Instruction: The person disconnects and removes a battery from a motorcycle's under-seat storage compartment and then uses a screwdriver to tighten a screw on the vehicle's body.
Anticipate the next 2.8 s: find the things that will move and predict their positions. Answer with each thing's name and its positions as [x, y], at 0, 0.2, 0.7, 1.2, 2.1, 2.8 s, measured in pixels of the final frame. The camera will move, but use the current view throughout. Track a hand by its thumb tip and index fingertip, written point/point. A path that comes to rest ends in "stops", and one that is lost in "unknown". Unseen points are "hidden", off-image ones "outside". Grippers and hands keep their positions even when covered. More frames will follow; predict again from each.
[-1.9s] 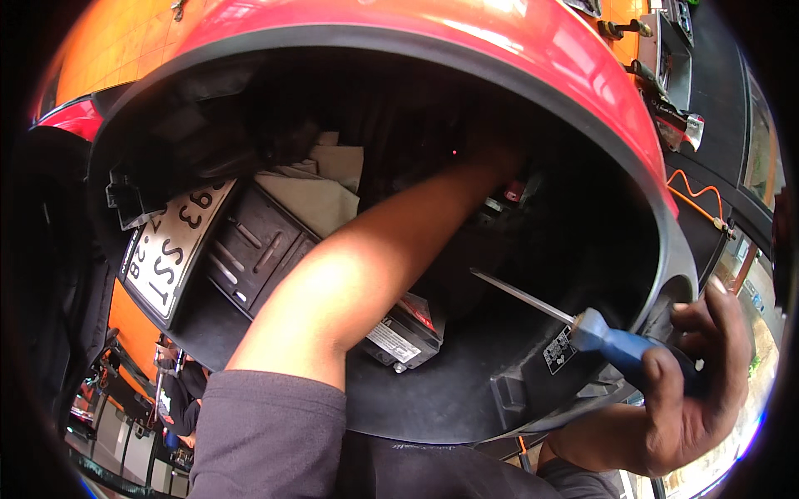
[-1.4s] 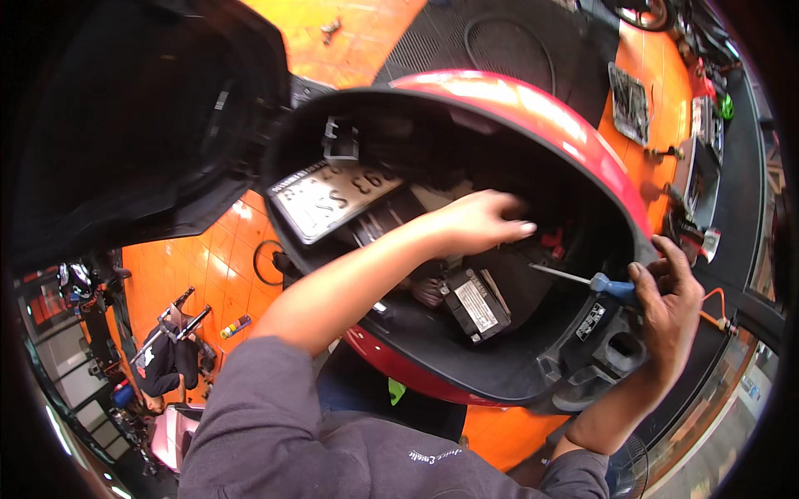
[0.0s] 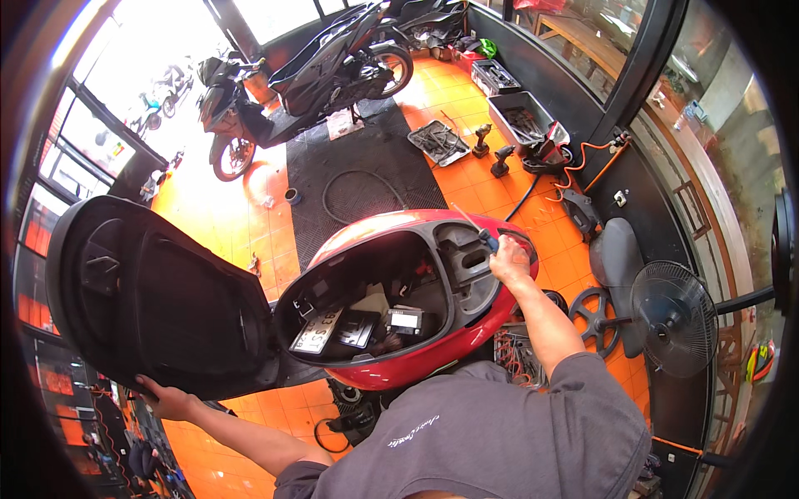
blue-handled screwdriver: [484, 236] [487, 232] [499, 223] [499, 225] [512, 226] [488, 214]
black scooter seat: [162, 299] [162, 297] [156, 292] [158, 313] [168, 316] [171, 339]
black storage tub with red body shell: [393, 297] [394, 294] [381, 296] [378, 297] [366, 299] [351, 305]
left hand: [136, 375]/[139, 381] [141, 371]/[143, 375] [139, 361]/[139, 368] [126, 370]/[130, 380] [112, 351]/[111, 360] [117, 367]/[115, 371]
right hand: [493, 256]/[503, 243] [497, 255]/[503, 245] [499, 249]/[507, 240] [497, 251]/[508, 242] [507, 251]/[517, 245] [485, 237]/[498, 228]

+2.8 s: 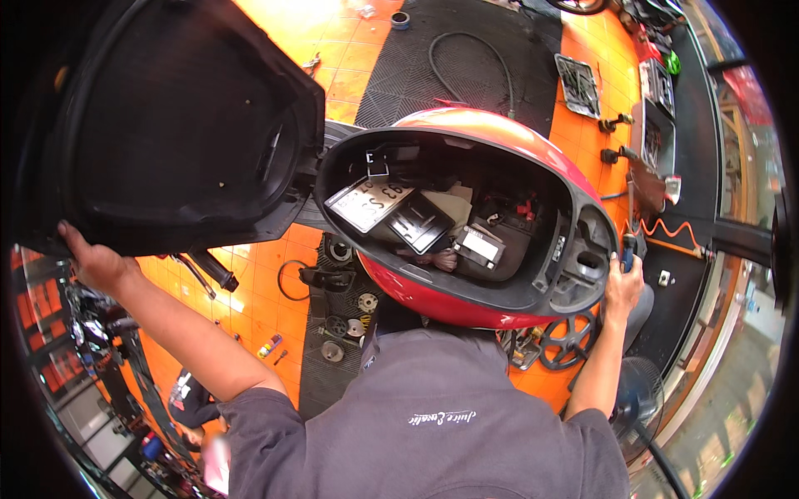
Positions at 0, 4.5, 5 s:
blue-handled screwdriver: [629, 240] [422, 185] [427, 185]
white license plate: [367, 202] [355, 173] [362, 186]
right hand: [611, 255]/[624, 256] [435, 200]/[428, 180] [427, 194]/[429, 182]

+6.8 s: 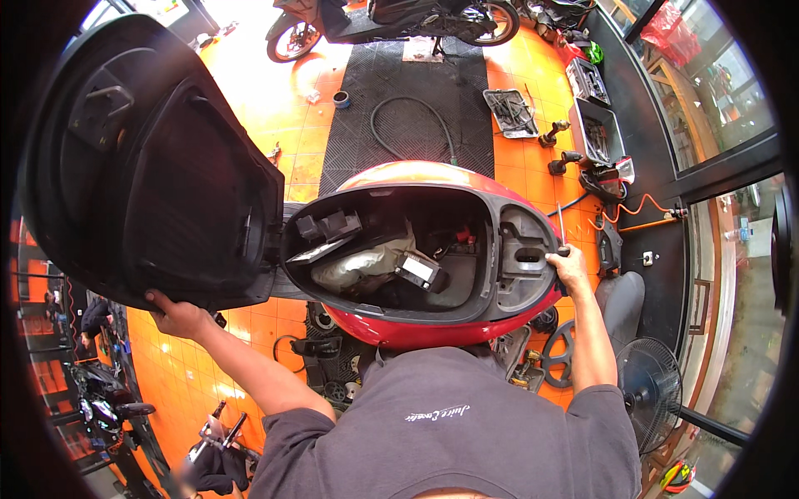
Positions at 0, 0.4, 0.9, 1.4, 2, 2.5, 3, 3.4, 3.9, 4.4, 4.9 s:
blue-handled screwdriver: [563, 245] [561, 245] [570, 257] [573, 285] [572, 278] [570, 274] [573, 275] [571, 264] [573, 266] [566, 258] [552, 284]
black scooter seat: [156, 175] [158, 194] [158, 204] [145, 270] [158, 259] [151, 260] [177, 227] [185, 220] [188, 224] [165, 212] [239, 198]
black storage tub with red body shell: [415, 253] [414, 255] [417, 264] [413, 293] [414, 317] [411, 307] [421, 265] [416, 265] [418, 264] [402, 261] [424, 258]
left hand: [145, 289]/[154, 286] [121, 283]/[134, 278] [140, 308]/[147, 297] [100, 320]/[105, 317] [103, 288]/[107, 304] [97, 284]/[103, 302] [115, 291]/[128, 294] [114, 286]/[125, 290] [122, 294]/[133, 297] [117, 294]/[127, 285] [220, 300]/[172, 285]
right hand: [549, 258]/[555, 255] [547, 256]/[558, 254] [555, 266]/[565, 263] [557, 290]/[570, 288] [555, 281]/[567, 277] [550, 275]/[565, 283] [554, 271]/[554, 268] [553, 267]/[557, 267] [553, 266]/[563, 266] [554, 267]/[570, 260] [538, 273]/[555, 261]

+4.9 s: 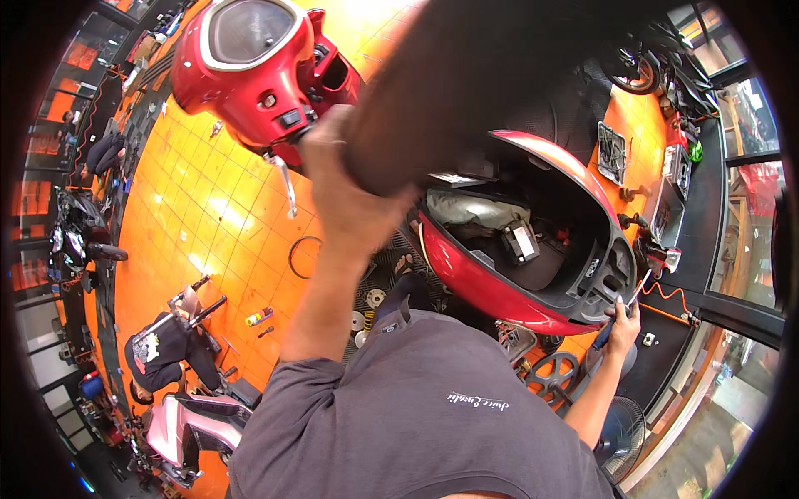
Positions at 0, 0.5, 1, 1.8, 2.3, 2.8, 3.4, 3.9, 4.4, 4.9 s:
blue-handled screwdriver: [624, 312] [598, 359] [596, 327] [572, 335] [565, 341] [251, 92] [394, 204] [388, 263] [389, 253] [387, 242]
black scooter seat: [468, 81] [538, 213] [527, 207] [521, 214] [511, 156] [328, 96] [357, 135] stops
black storage tub with red body shell: [524, 235] [444, 212] stops
red scooter handlebar: [250, 62] [250, 62] [250, 62] [250, 62] [239, 93] [208, 67] [193, 96] hidden hidden hidden
left hand: [416, 171]/[350, 113] [523, 306]/[543, 271] [340, 360]/[327, 351] [353, 262]/[333, 234] [346, 210]/[327, 208] [186, 131]/[186, 120] [382, 311]/[384, 286] [379, 281]/[379, 272] [378, 265]/[382, 260] [378, 262]/[376, 242]
right hand: [623, 299]/[630, 296] [634, 336]/[619, 333] [604, 307]/[594, 303] [598, 317]/[584, 310] [622, 291]/[617, 280] [201, 22]/outside [408, 187]/[387, 165] [408, 227]/[406, 231] [413, 219]/[411, 222] [415, 217]/[409, 216]

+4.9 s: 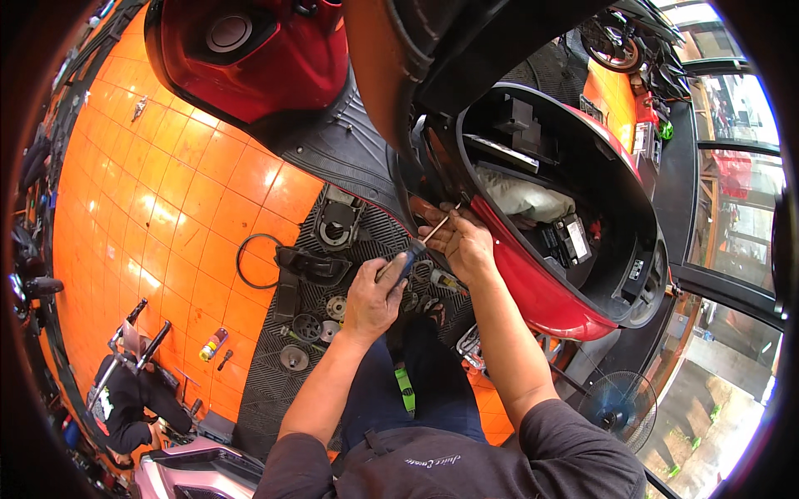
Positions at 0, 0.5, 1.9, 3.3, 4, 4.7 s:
blue-handled screwdriver: [413, 251] [408, 249] [415, 242] [429, 264] [438, 359] [441, 356]
left hand: [404, 282]/[401, 254] [390, 248]/[401, 258] [369, 222]/[390, 222] [432, 229]/[427, 218] [447, 192]/[439, 195] [442, 194]/[435, 195]
right hand: [452, 210]/[439, 208] [446, 212]/[434, 209] [450, 239]/[442, 232] [423, 271]/[423, 268] [432, 354]/[432, 353] [437, 346]/[441, 351]

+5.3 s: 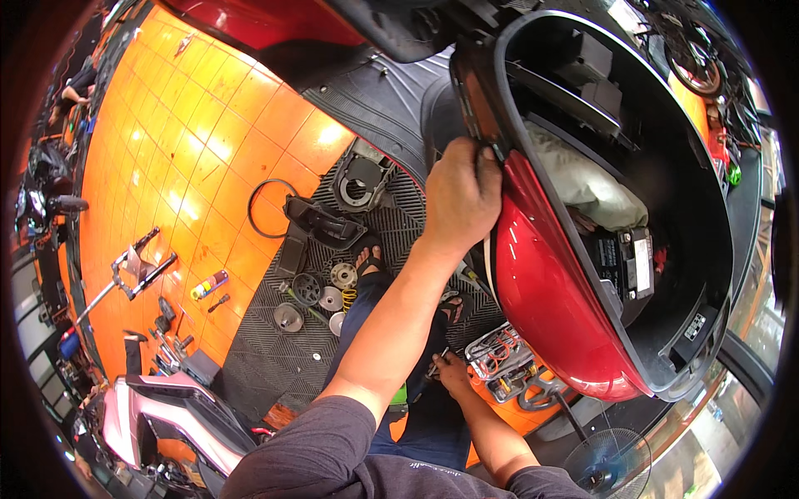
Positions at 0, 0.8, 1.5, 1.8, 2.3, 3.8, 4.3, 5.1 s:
blue-handled screwdriver: [433, 371] [428, 371] [417, 367] [434, 380] [432, 366] [472, 332] [481, 328] [437, 331]
left hand: [492, 153]/[482, 150] [411, 129]/[420, 145] [376, 182]/[377, 184] [458, 181]/[446, 158] [479, 235]/[465, 197] [492, 179]/[496, 122] [481, 164]/[495, 137] [470, 163]/[477, 138]
right hand: [433, 356]/[432, 361] [430, 354]/[430, 359] [417, 346]/[421, 350] [412, 356]/[419, 356] [427, 371]/[433, 370] [462, 335]/[473, 324] [471, 332]/[481, 318] [430, 340]/[440, 316]

